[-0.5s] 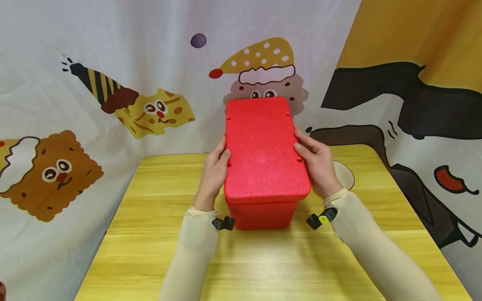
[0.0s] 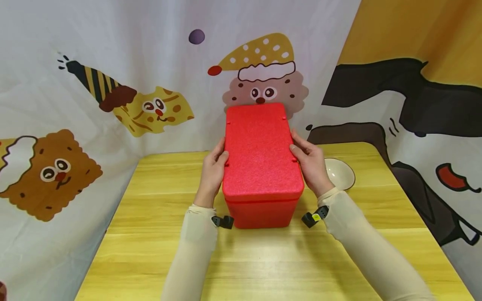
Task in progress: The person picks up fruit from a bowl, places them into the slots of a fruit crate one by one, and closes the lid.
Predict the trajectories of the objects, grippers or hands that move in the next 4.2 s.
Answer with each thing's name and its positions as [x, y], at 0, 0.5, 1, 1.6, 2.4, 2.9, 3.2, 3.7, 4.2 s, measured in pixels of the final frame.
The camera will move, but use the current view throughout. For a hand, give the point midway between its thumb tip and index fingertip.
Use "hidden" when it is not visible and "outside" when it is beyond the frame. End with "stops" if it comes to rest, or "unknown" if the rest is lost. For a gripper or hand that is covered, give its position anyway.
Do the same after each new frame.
left hand: [227, 143] [228, 145] [226, 142] [227, 145] [228, 149] [226, 147] [228, 151] [228, 151] [227, 155]

